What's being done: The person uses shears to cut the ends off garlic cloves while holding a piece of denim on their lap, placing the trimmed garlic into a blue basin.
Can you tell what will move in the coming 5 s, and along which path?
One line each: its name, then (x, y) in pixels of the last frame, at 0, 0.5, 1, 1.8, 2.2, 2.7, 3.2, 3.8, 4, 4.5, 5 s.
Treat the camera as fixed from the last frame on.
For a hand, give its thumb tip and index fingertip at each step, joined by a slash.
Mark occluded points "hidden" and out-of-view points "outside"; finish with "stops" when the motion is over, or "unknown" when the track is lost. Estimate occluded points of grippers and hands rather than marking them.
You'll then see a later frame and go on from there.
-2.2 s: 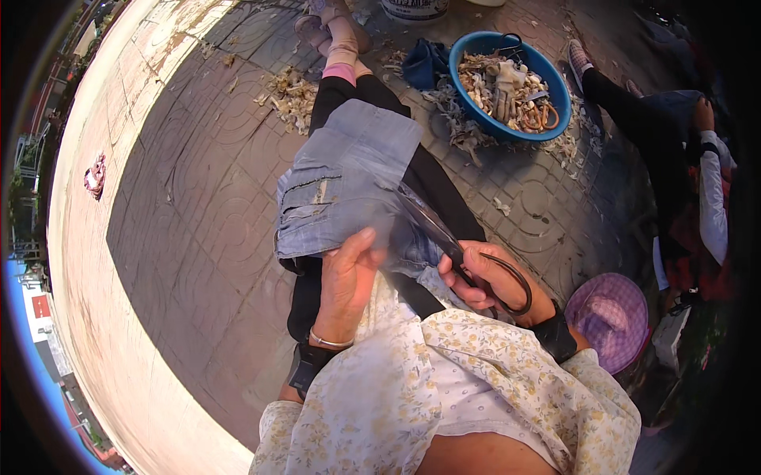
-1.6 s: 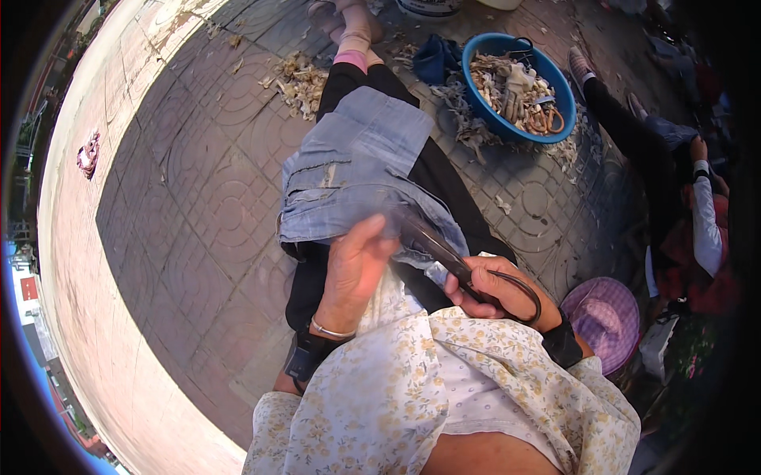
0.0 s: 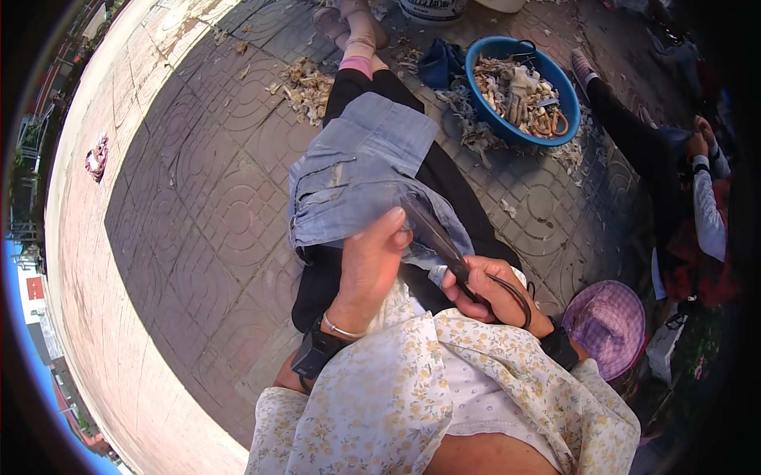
large black shears: (459, 265) (466, 235) (465, 268) (465, 268) (440, 259) (438, 253) (459, 249) (433, 227) (428, 223) (449, 248) (472, 216)
light blue denim garment: (366, 183) (360, 181) (363, 183) (365, 182) (366, 184) (370, 168) (386, 150) (392, 157) (381, 160) (378, 162) (372, 173)
left hand: (393, 214)/(391, 211) (388, 216)/(387, 209) (380, 217)/(384, 215) (398, 219)/(391, 203) (380, 197)/(378, 196) (371, 200)/(366, 195) (391, 181)/(370, 152) (359, 174)/(369, 160) (355, 180)/(358, 171) (385, 195)/(381, 192) (418, 219)/(401, 190)
right hand: (474, 270)/(448, 288) (487, 236)/(453, 258) (488, 272)/(460, 297) (482, 269)/(455, 294) (456, 272)/(430, 278) (449, 269)/(430, 278) (462, 274)/(447, 256) (437, 249)/(430, 245) (427, 240)/(430, 251) (469, 254)/(440, 271) (494, 227)/(460, 243)

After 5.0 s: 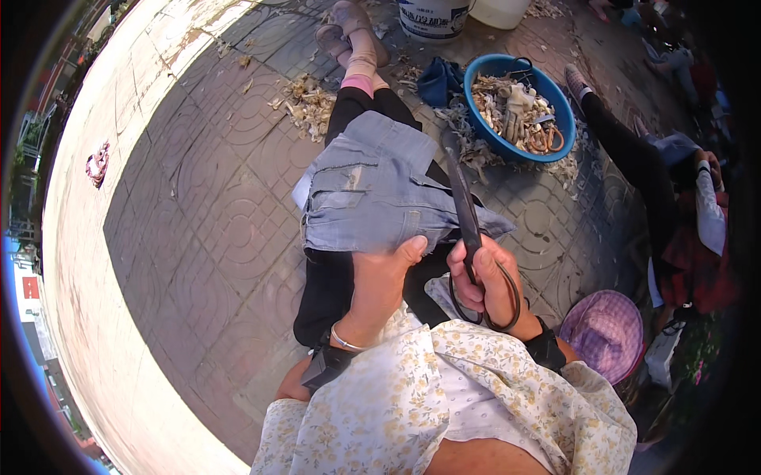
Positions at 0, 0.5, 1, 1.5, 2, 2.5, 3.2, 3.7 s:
large black shears: (471, 233) (466, 272) (469, 275) (472, 276) (467, 275) stops
left hand: (419, 236)/(402, 209) (397, 222)/(394, 210) (397, 223)/(396, 219) (399, 223)/(396, 216) (399, 223)/(395, 220) (396, 225)/(393, 227) (393, 226)/(387, 215) (394, 228)/(384, 226)
right hand: (491, 243)/(459, 258) (489, 277)/(465, 300) (497, 275)/(462, 301) (492, 273)/(466, 301) (491, 275)/(463, 301) (478, 278)/(454, 300) (492, 274)/(459, 302) (487, 274)/(458, 307)

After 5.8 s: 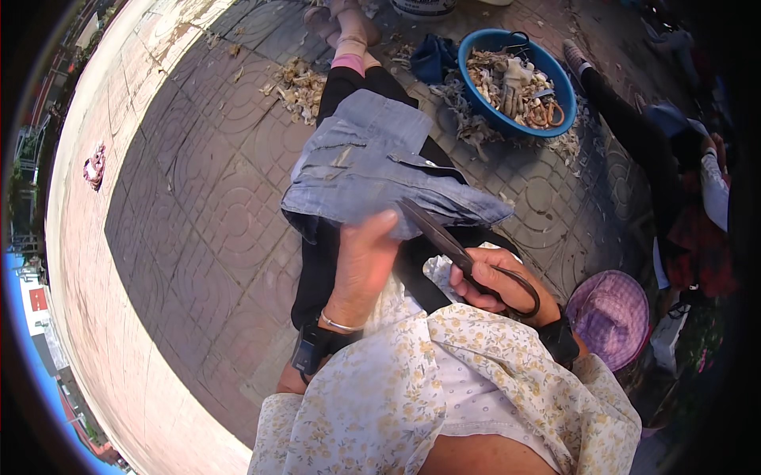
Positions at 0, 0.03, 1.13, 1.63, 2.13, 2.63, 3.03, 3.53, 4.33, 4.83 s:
large black shears: (461, 258) (464, 258) (465, 260) (530, 169) (463, 250) (462, 261) (465, 262) (446, 251) (464, 263) (463, 260)
left hand: (381, 216)/(385, 188) (386, 215)/(385, 184) (393, 211)/(388, 198) (404, 226)/(395, 199) (386, 211)/(381, 184) (385, 214)/(382, 192) (392, 213)/(381, 192) (376, 203)/(374, 190) (379, 208)/(376, 193) (382, 209)/(379, 198)
right hand: (481, 264)/(458, 284) (483, 263)/(459, 282) (482, 265)/(463, 289) (547, 177)/(505, 199) (481, 257)/(459, 279) (483, 267)/(461, 288) (483, 266)/(463, 288) (466, 257)/(445, 280) (488, 261)/(458, 288) (491, 256)/(458, 286)

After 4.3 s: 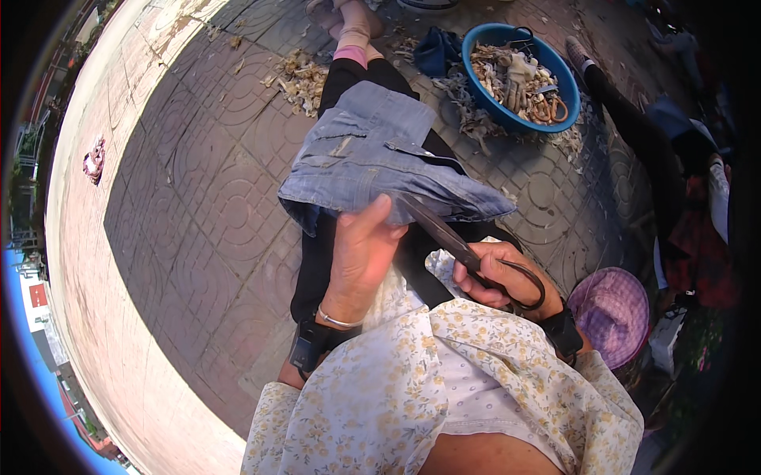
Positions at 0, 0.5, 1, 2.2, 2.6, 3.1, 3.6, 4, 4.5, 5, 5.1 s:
large black shears: (467, 256) (467, 253) (465, 234) (469, 256) (504, 173) (480, 256) (478, 260) (476, 258) (493, 205) (490, 257) (489, 260)
left hand: (382, 200)/(378, 184) (384, 201)/(382, 189) (405, 207)/(396, 198) (391, 203)/(382, 186) (407, 212)/(399, 191) (396, 206)/(397, 195) (395, 205)/(395, 196) (395, 206)/(394, 195) (408, 211)/(401, 195) (416, 209)/(408, 199) (415, 210)/(407, 200)
right hand: (493, 255)/(461, 282) (495, 250)/(461, 280) (495, 230)/(464, 251) (492, 259)/(465, 282) (513, 195)/(477, 215) (498, 262)/(478, 281) (498, 263)/(477, 286) (495, 262)/(473, 284) (525, 208)/(479, 227) (509, 260)/(484, 282) (507, 263)/(484, 284)

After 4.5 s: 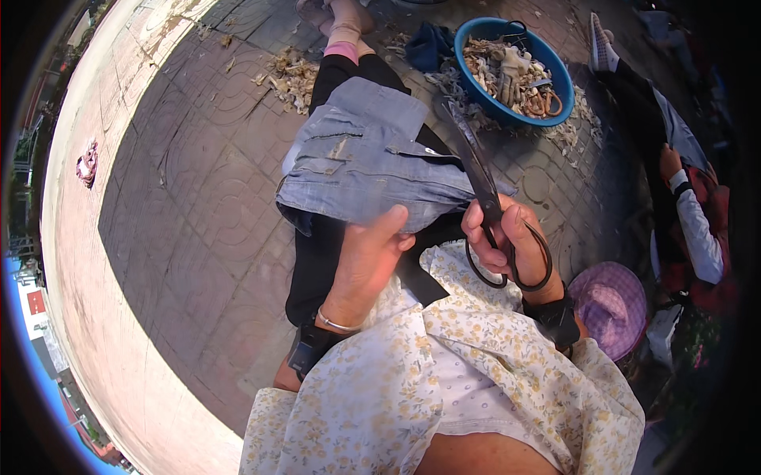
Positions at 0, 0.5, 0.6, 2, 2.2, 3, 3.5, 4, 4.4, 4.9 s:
large black shears: (489, 202) (486, 255) (485, 258) (482, 260) (473, 256) (451, 245) (479, 203) (483, 196) (446, 221) (447, 248)
left hand: (402, 208)/(395, 192) (410, 207)/(402, 197) (409, 207)/(401, 198) (406, 209)/(397, 196) (404, 203)/(393, 188) (384, 191)/(382, 183) (413, 213)/(404, 190) (388, 214)/(380, 212) (350, 205)/(350, 202) (347, 209)/(338, 181)
right hand: (522, 204)/(475, 224) (505, 257)/(480, 279) (504, 261)/(480, 282) (500, 263)/(477, 284) (491, 262)/(469, 280) (480, 261)/(449, 270) (531, 198)/(469, 223) (503, 203)/(468, 213) (463, 233)/(443, 247) (476, 253)/(445, 274)

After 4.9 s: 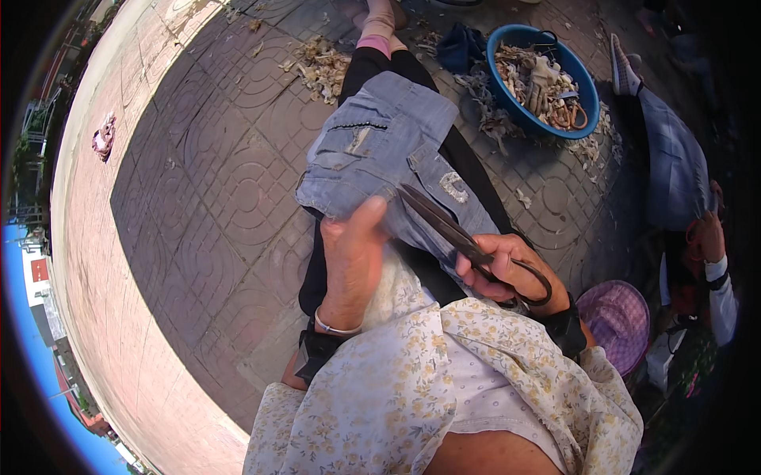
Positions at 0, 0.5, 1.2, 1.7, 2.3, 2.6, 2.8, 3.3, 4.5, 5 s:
large black shears: (472, 249) (470, 252) (478, 252) (475, 253) (473, 253) (473, 252) (473, 252) (454, 245) (472, 250) (471, 256)
left hand: (375, 201)/(368, 172) (380, 206)/(367, 171) (385, 203)/(375, 187) (386, 202)/(376, 177) (385, 203)/(376, 180) (385, 206)/(369, 174) (385, 207)/(368, 175) (380, 190)/(371, 164) (377, 195)/(375, 165) (383, 198)/(383, 173)
right hand: (501, 257)/(466, 275) (505, 257)/(463, 278) (515, 242)/(468, 279) (513, 249)/(467, 282) (509, 250)/(465, 282) (507, 246)/(466, 281) (503, 248)/(466, 280) (488, 260)/(446, 276) (507, 252)/(464, 279) (498, 254)/(464, 285)

